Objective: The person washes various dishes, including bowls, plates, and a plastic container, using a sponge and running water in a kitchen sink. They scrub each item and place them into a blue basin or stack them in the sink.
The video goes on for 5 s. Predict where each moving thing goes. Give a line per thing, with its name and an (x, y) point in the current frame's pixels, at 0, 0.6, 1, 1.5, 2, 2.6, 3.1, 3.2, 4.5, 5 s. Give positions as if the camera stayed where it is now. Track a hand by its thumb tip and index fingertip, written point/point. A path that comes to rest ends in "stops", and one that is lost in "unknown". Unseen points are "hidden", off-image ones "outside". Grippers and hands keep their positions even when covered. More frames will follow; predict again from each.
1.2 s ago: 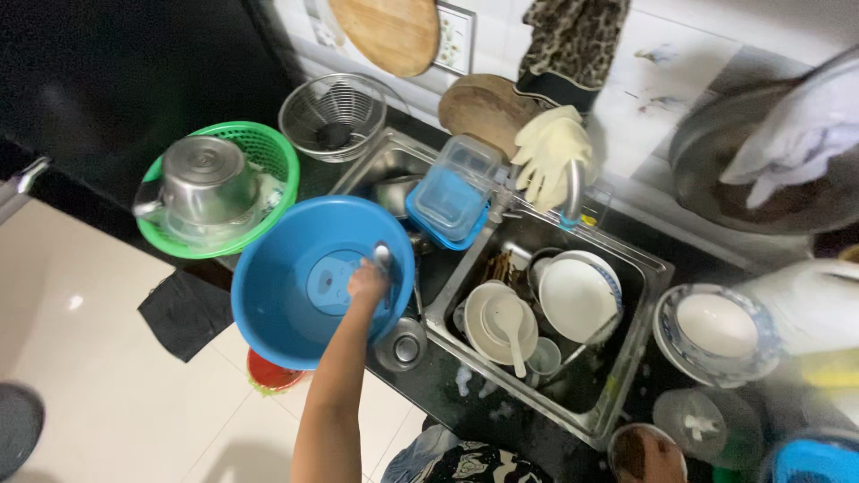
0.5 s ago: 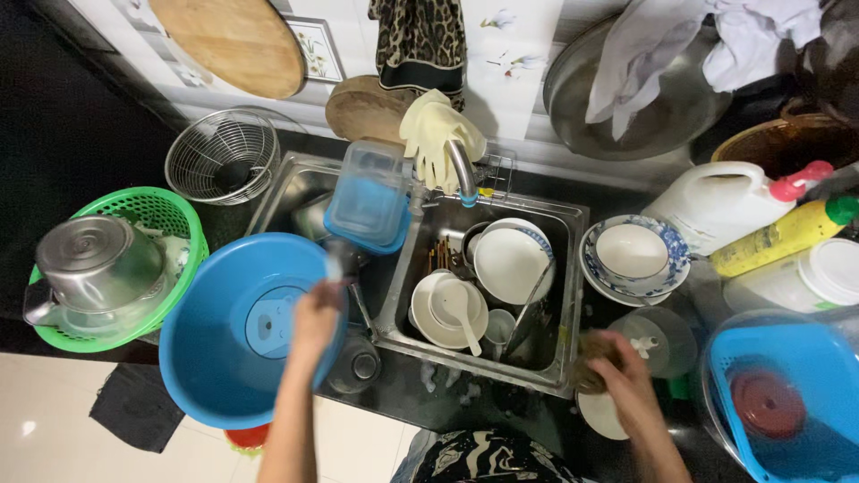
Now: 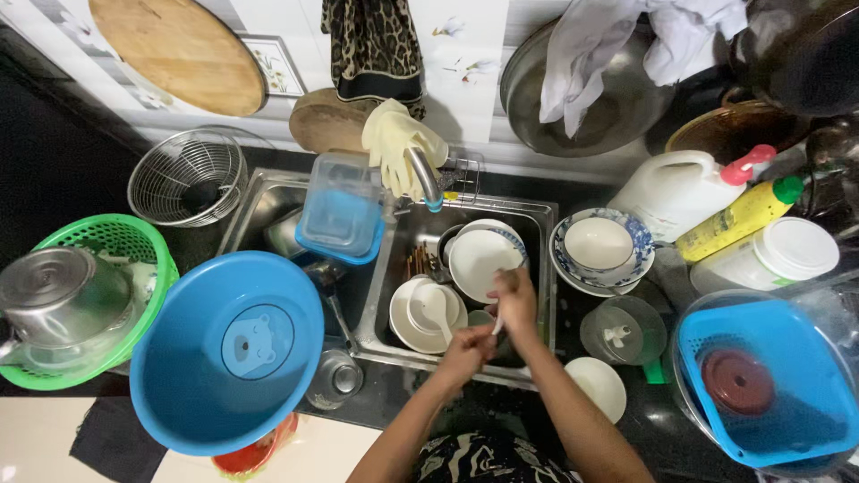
metal spoon: (498, 321) (494, 316) (477, 311) (481, 294) (475, 287) (488, 263) (511, 276) stops
brown scrubbing sponge: (506, 284) (509, 286) (494, 267) (502, 270) (485, 299) (485, 316) (490, 315) (500, 324) (546, 380) (507, 353)
small white bowl with blue pattern outside: (593, 389) (593, 389) (593, 389) (593, 389) (593, 389) (593, 389) (593, 389) (593, 389) (550, 370) (517, 345)
left hand: (492, 341)/(500, 343) (478, 322)/(487, 327) (458, 317)/(455, 322) (472, 320)/(470, 316) (463, 285)/(455, 288) (444, 283)/(433, 277) (386, 364)/(389, 356) (387, 369)/(392, 362) (532, 367)/(528, 350) (532, 354)/(511, 327)
right hand: (496, 276)/(503, 271) (513, 264)/(501, 277) (485, 278)/(480, 272) (495, 272)/(493, 262) (476, 296)/(472, 291) (487, 294)/(476, 300) (494, 300)/(483, 304) (504, 306)/(494, 310) (545, 387)/(538, 363) (514, 338)/(510, 333)

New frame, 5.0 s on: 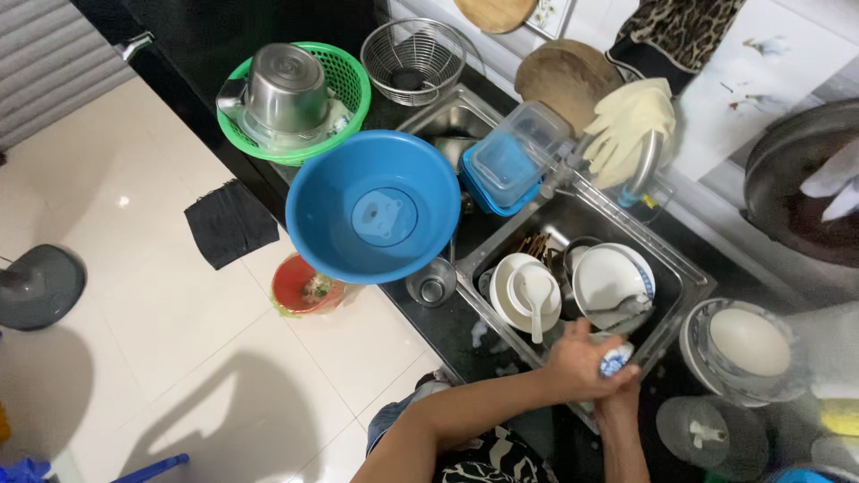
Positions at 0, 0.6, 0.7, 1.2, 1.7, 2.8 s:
brown scrubbing sponge: (594, 361) (572, 304) (588, 293) (612, 296) hidden (579, 330)
small white bowl with blue pattern outside: (612, 360) (576, 317) (572, 319) (593, 298) (605, 281) (589, 287)
left hand: (633, 374)/(624, 340) (583, 278)/(589, 288) (586, 282)/(589, 288) (595, 290)/(598, 269) (601, 288)/(613, 257) (583, 268)/(574, 259)
right hand: (605, 355)/(602, 349) (562, 310)/(565, 296) (576, 302)/(595, 281) (600, 301)/(623, 282) (587, 291)/(573, 294) (622, 301)/(596, 279)

